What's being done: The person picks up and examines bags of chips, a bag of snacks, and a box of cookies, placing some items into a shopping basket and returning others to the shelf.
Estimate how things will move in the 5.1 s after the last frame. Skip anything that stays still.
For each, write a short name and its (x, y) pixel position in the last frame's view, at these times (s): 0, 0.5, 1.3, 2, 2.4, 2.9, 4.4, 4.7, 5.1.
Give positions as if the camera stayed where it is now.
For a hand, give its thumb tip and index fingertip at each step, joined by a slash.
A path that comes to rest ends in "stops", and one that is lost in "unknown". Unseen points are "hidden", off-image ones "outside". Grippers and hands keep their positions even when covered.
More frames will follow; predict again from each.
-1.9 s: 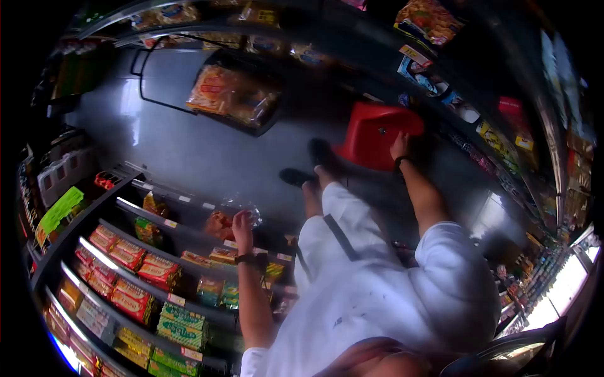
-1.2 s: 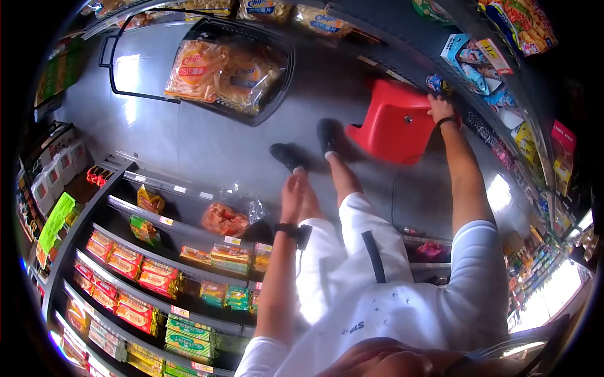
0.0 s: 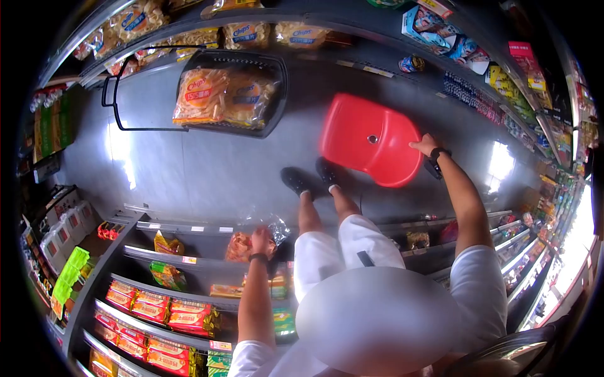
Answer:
red plastic stool: (371, 139) (371, 141) (378, 152) (314, 138) stops
left hand: (265, 227)/(267, 227) (304, 198)/(306, 196) (331, 194)/(333, 198) (242, 155)/(248, 153) (222, 142)/(226, 138) (215, 120)/(210, 123) (206, 111)/(203, 113) (205, 112)/(203, 114) (238, 90)/(224, 90)
right hand: (410, 144)/(419, 144) (409, 155)/(412, 155) (417, 175)/(419, 177) (329, 122)/(330, 119) (261, 85)/(263, 86) (235, 83)/(236, 86) (237, 70)/(237, 71) (227, 79)/(229, 82) (225, 76)/(226, 75)

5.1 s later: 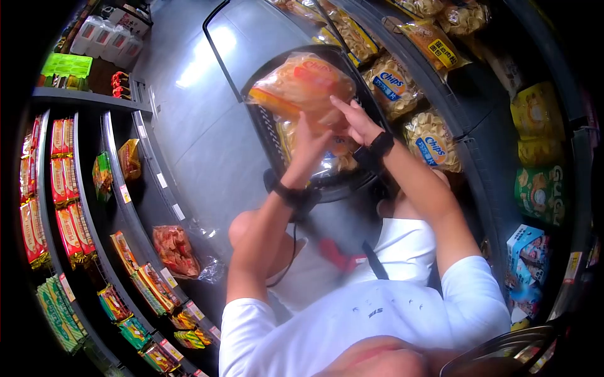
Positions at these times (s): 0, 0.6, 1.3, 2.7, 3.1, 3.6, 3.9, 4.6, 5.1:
orange chips bag with red label: (302, 90) (293, 98) (316, 77) (355, 84) (395, 81) (394, 94) (397, 98) (405, 97) (403, 95)
left hand: (328, 128)/(316, 110) (244, 107)/(239, 105) (275, 110)/(263, 85) (231, 115)/(271, 92) (267, 112)/(300, 92) (262, 111)/(288, 95) (270, 108)/(290, 96) (288, 107)/(303, 98) (292, 107)/(306, 99)
right hand: (334, 98)/(334, 99) (326, 116)/(331, 86) (365, 101)/(364, 68) (390, 86)/(374, 74) (382, 91)/(368, 79) (382, 103)/(369, 90) (389, 110)/(376, 96) (416, 125)/(403, 111) (427, 136)/(414, 122)

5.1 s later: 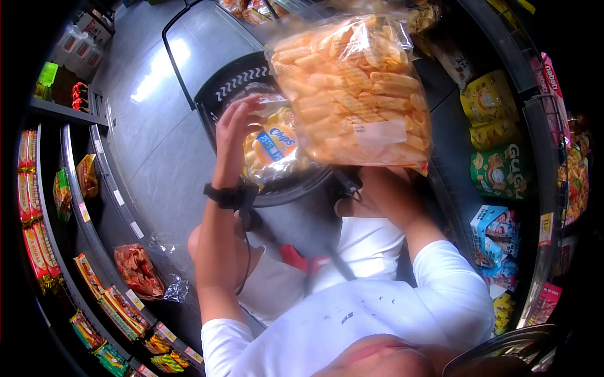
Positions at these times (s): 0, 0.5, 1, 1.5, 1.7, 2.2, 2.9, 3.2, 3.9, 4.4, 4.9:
orange chips bag with red label: (352, 92) (351, 91) (287, 86) (275, 88) (273, 88) (273, 88) (270, 89) (282, 82) (401, 75) (469, 82) (461, 72)
left hand: (244, 105)/(257, 97) (245, 106)/(258, 99) (207, 104)/(230, 93) (235, 108)/(237, 96) (242, 109)/(236, 96) (229, 104)/(236, 97) (232, 103)/(228, 92) (240, 103)/(233, 88) (349, 106)/(338, 69) (334, 119)/(331, 114) (271, 102)/(268, 97)
right hand: (377, 126)/(362, 115) (369, 119)/(354, 109) (339, 88)/(324, 82) (334, 90)/(325, 82) (333, 90)/(324, 81) (330, 92)/(321, 82) (318, 108)/(312, 95) (342, 103)/(338, 93) (430, 127)/(431, 115) (486, 124)/(486, 120) (468, 96)/(471, 93)

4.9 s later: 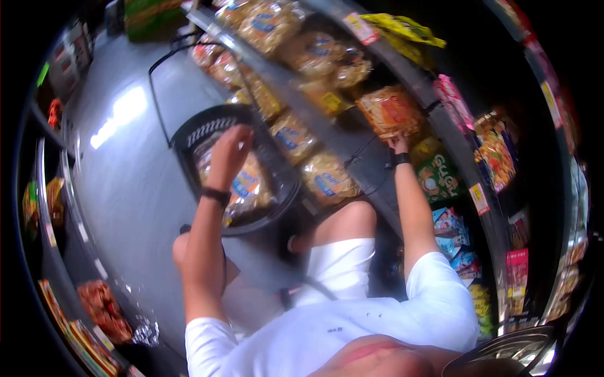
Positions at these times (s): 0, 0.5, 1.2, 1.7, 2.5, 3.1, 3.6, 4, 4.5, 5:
yellow chips bag with blue label: (241, 184) (241, 184) (237, 184) (245, 170) (271, 136) (270, 138) (264, 138) (263, 135) (262, 150) (266, 147)
left hand: (252, 136)/(249, 133) (209, 141)/(206, 140) (219, 155)/(212, 151) (241, 155)/(230, 135) (251, 137)/(241, 124) (250, 140)/(239, 123) (228, 129)/(225, 120) (226, 133)/(226, 128) (215, 126)/(219, 123) (236, 131)/(226, 119)
right hand: (396, 131)/(399, 128) (359, 135)/(360, 132) (250, 173)/(254, 178) (255, 161)/(255, 158) (306, 118)/(307, 111) (303, 116)/(300, 115) (298, 117)/(297, 112) (290, 125)/(291, 117) (295, 121)/(296, 119) (303, 119)/(302, 117)

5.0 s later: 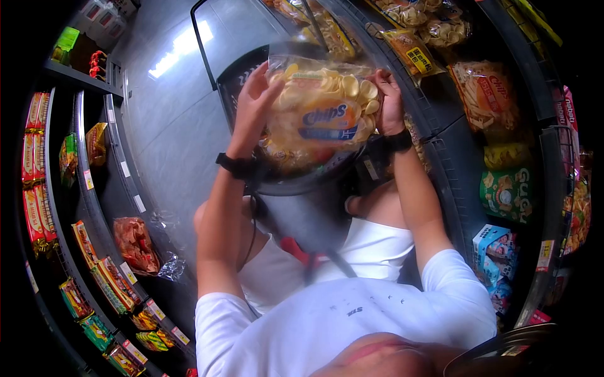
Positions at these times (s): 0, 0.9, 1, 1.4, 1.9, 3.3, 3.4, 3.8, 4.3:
yellow chips bag with blue label: (321, 107) (318, 102) (315, 102) (309, 106) (311, 107) (311, 71) (317, 66) stops
left hand: (280, 83)/(271, 65) (268, 82)/(271, 82) (264, 81)/(270, 79) (255, 77)/(261, 74) (261, 80)/(267, 85) (259, 79)/(265, 76) (265, 81)/(274, 79) (273, 84)/(280, 76) (280, 88)/(279, 69)
right hand: (378, 75)/(378, 72) (374, 77)/(374, 73) (373, 76)/(373, 72) (370, 78)/(372, 73) (373, 77)/(372, 75) (348, 86)/(338, 86) (353, 85)/(342, 85) (360, 80)/(346, 73) (360, 82)/(348, 75)

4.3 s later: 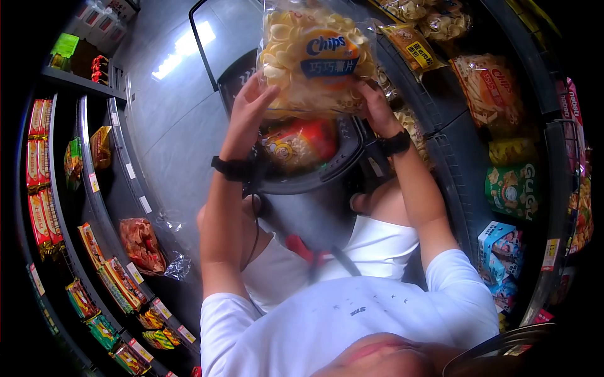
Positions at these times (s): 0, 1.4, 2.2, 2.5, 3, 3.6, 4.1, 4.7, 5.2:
yellow chips bag with blue label: (318, 61) (316, 76) (343, 56) (422, 43) (485, 80) (480, 87) (472, 98) stops
left hand: (277, 87)/(276, 68) (277, 88)/(270, 73) (281, 74)/(275, 57) (266, 63)/(277, 55) (236, 74)/(242, 70) (195, 90)/(203, 86) (195, 93)/(200, 90) (206, 93)/(202, 91) (222, 95)/(216, 91)
right hand: (359, 79)/(347, 72) (346, 93)/(348, 72) (375, 86)/(380, 69) (441, 82)/(443, 76) (495, 105)/(498, 102) (484, 118)/(484, 113) (470, 134)/(470, 151) (313, 128)/(318, 118) (316, 140)/(318, 127)

